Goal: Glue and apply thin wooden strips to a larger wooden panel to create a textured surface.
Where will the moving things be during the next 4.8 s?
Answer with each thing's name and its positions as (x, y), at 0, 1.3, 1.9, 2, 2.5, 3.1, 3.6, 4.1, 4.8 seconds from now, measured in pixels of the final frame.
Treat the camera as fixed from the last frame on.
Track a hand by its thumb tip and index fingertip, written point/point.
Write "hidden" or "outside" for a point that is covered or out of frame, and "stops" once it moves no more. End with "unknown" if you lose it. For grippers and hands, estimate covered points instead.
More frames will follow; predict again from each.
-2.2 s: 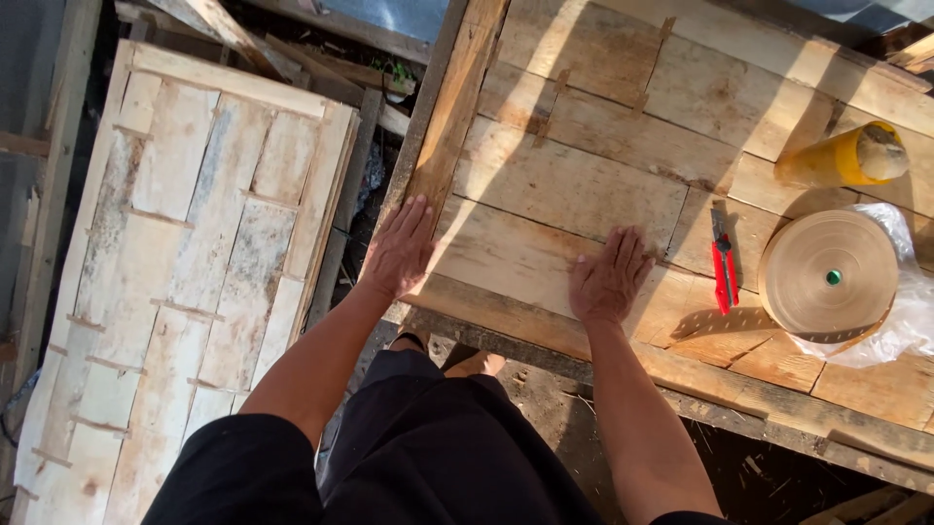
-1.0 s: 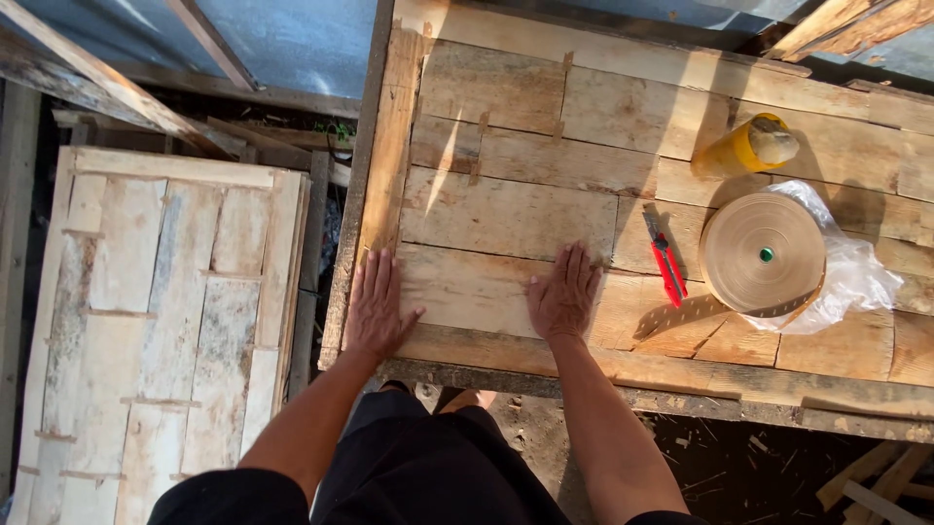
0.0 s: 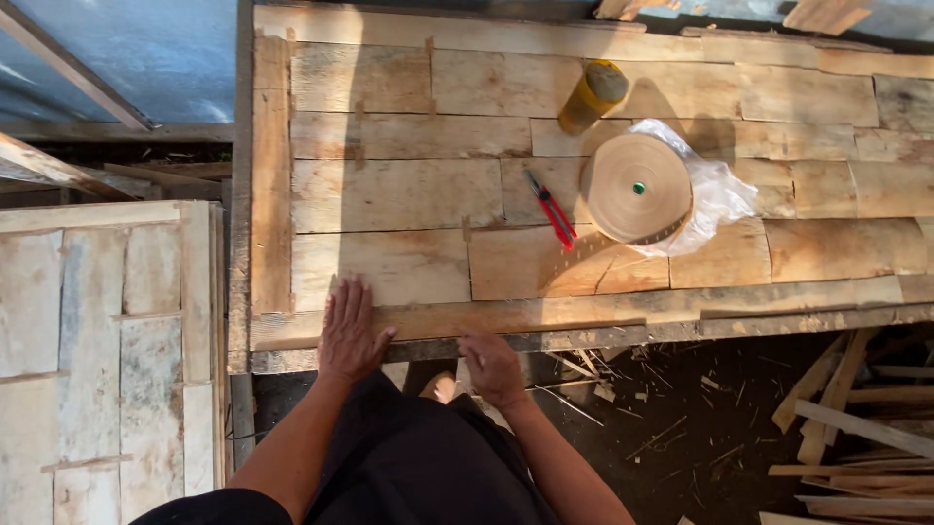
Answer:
brown paper tape roll: (638, 187) (638, 187) (645, 178) (648, 176) (649, 182) (649, 182) (643, 183) (648, 186) (703, 175)
white plastic bag: (715, 200) (715, 200) (715, 200) (715, 200) (715, 200) (715, 200) (715, 200) (715, 200) (799, 183)
perforated brown tape strip: (579, 255) (579, 255) (558, 277) (560, 278) (609, 264) (640, 295) (591, 281) (570, 295) (563, 299)
left hand: (396, 324)/(363, 282) (514, 281)/(491, 256) (628, 256)/(634, 241) (636, 255)/(641, 244) (671, 242)/(668, 233) (663, 218)/(668, 223) (573, 220)/(573, 223) (553, 244)/(555, 244) (539, 253)/(540, 255)
right hand: (460, 353)/(455, 339) (687, 218)/(695, 203) (685, 220)/(674, 222) (684, 239)/(676, 232) (682, 233)/(683, 228) (678, 217)/(678, 219) (661, 183)/(679, 152) (647, 190)/(673, 122) (698, 179)/(735, 115)

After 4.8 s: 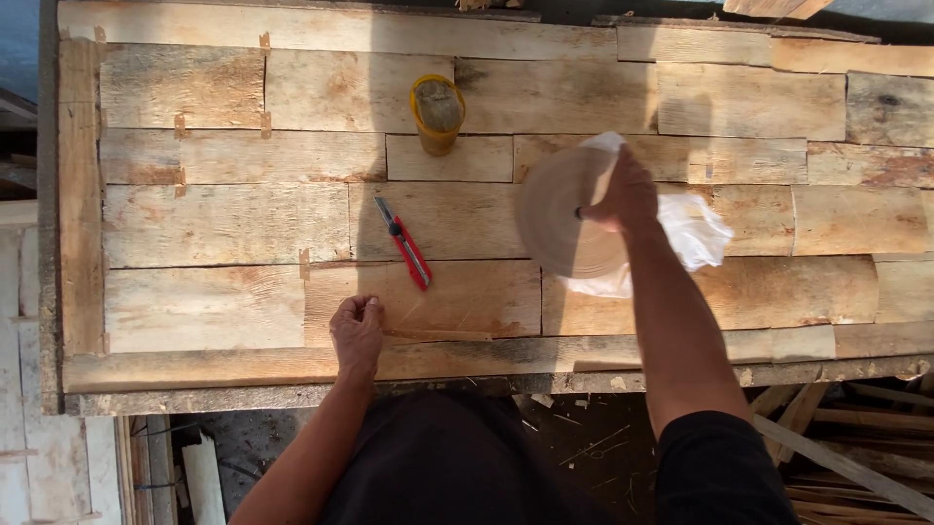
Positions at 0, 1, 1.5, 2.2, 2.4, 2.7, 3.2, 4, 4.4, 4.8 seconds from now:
brown paper tape roll: (578, 213) (620, 215) stops
white plastic bag: (690, 233) (698, 258) stops
red utility knife: (404, 244) (395, 242) (447, 226) (541, 232) stops
perforated brown tape strip: (433, 334) (282, 392) (277, 375) (400, 296) (419, 277) (408, 226) (413, 137) (422, 142) (457, 162) (408, 125)
left hand: (375, 297)/(379, 298) (218, 331)/(192, 316) (249, 327)/(245, 325) (384, 240)/(382, 234) (392, 211)/(391, 209) (387, 197)/(382, 192) (358, 104)/(346, 91) (427, 128)/(380, 117) (423, 128)/(380, 117) (379, 118)/(385, 106)
right hand: (576, 216)/(626, 138) (402, 264)/(417, 232) (445, 252)/(459, 242) (445, 245)/(442, 242) (411, 246)/(404, 242) (424, 243)/(421, 246) (438, 169)/(440, 176) (448, 157)/(449, 165) (504, 196)/(507, 202) (456, 137)/(461, 144)

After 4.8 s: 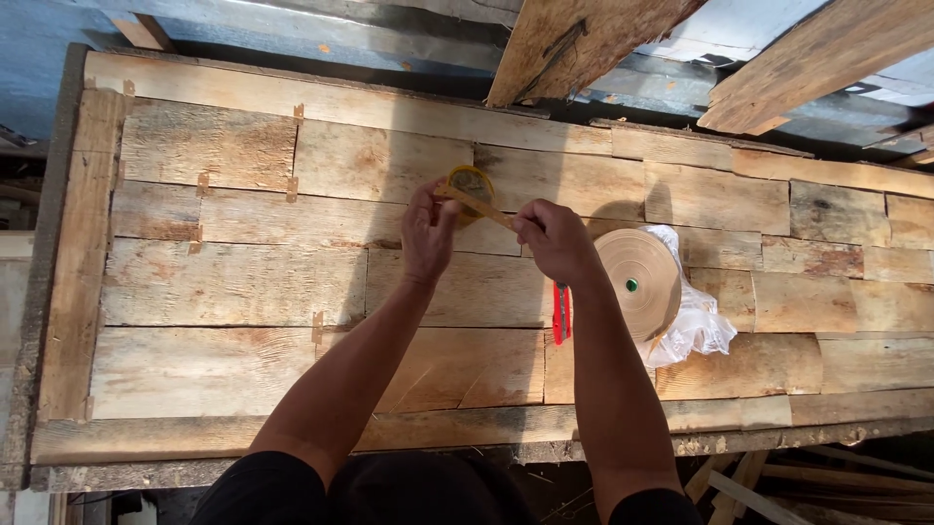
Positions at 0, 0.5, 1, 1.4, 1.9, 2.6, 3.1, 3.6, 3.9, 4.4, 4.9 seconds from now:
perforated brown tape strip: (482, 207) (525, 195) (488, 194) (498, 196) (388, 236) (51, 519) (193, 488) outside (401, 389) (398, 393) (382, 414)
left hand: (447, 196)/(445, 183) (451, 194)/(452, 207) (446, 199)/(447, 211) (427, 213)/(430, 223) (317, 265)/(319, 272) outside (142, 513)/(118, 520) (367, 431)/(354, 433) (394, 406)/(380, 404) (401, 394)/(396, 394) (369, 378)/(369, 391)
right hand: (519, 219)/(520, 225) (517, 201)/(526, 211) (459, 196)/(473, 206) (460, 197)/(475, 202) (460, 199)/(480, 201) (511, 287)/(512, 292) (528, 360)/(546, 330) (417, 380)/(417, 372) (396, 398)/(387, 374) (404, 389)/(407, 379) (375, 362)/(386, 363)

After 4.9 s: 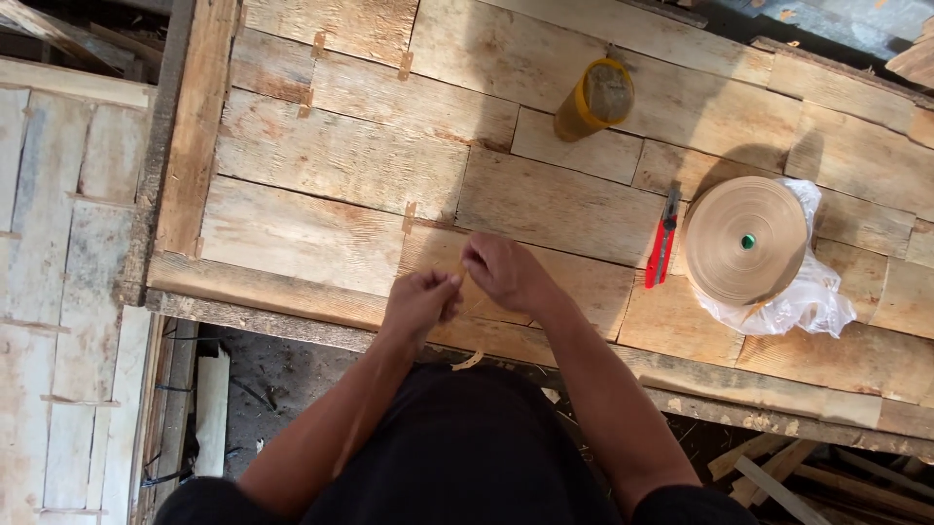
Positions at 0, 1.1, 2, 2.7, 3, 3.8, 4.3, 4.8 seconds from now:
perforated brown tape strip: (464, 314) (456, 286) (457, 287) (453, 294) (453, 299) (465, 287) (328, 310) (268, 333)
left hand: (458, 277)/(455, 289) (452, 231)/(454, 241) (452, 228)/(451, 249) (448, 232)/(448, 248) (450, 241)/(452, 249) (465, 266)/(464, 268) (308, 294)/(322, 299) (243, 343)/(250, 338)
right hand: (468, 262)/(478, 266) (456, 207)/(467, 206) (450, 225)/(474, 200) (448, 236)/(467, 200) (449, 237)/(469, 192) (448, 240)/(468, 188) (475, 184)/(476, 198) (476, 159)/(454, 169)

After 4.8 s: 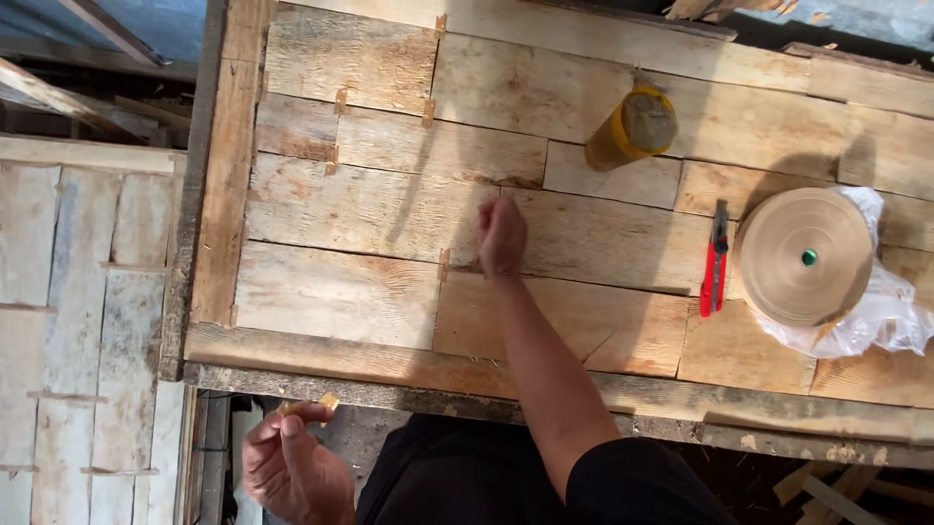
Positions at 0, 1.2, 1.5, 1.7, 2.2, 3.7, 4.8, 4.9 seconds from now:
perforated brown tape strip: (309, 407) (325, 476) (393, 415) (404, 403) (301, 414) (430, 409) (451, 402) (450, 394)
left hand: (284, 421)/(290, 414) (282, 481)/(286, 480) (391, 419)/(389, 415) (410, 407)/(405, 399) (279, 408)/(281, 407) (438, 410)/(435, 407) (452, 399)/(456, 394) (448, 386)/(449, 384)
right hand: (504, 201)/(481, 212) (537, 363)/(573, 320) (618, 348)/(685, 333) (626, 352)/(691, 339) (477, 371)/(500, 319) (603, 318)/(647, 284) (450, 394)/(456, 388) (448, 383)/(457, 380)

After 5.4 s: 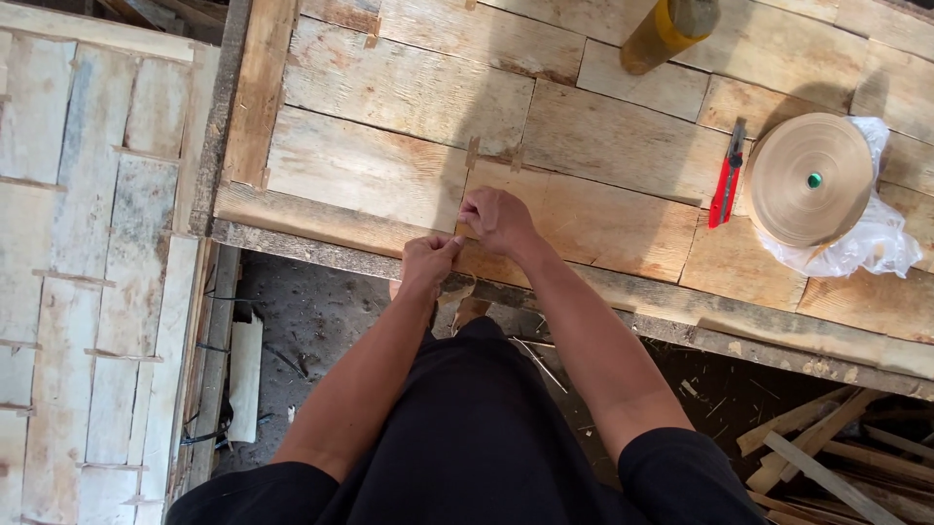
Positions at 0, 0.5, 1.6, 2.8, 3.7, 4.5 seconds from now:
perforated brown tape strip: (458, 242) (460, 256) (460, 261) (465, 285) (466, 284) (330, 317)
left hand: (462, 237)/(459, 251) (461, 240)/(458, 256) (459, 244)/(443, 254) (463, 254)/(447, 266) (460, 256)/(459, 257) (311, 328)/(302, 328)
right hand: (463, 217)/(469, 217) (458, 220)/(466, 219) (459, 225)/(469, 222) (455, 228)/(479, 216) (454, 248)/(474, 195) (486, 194)/(475, 203)

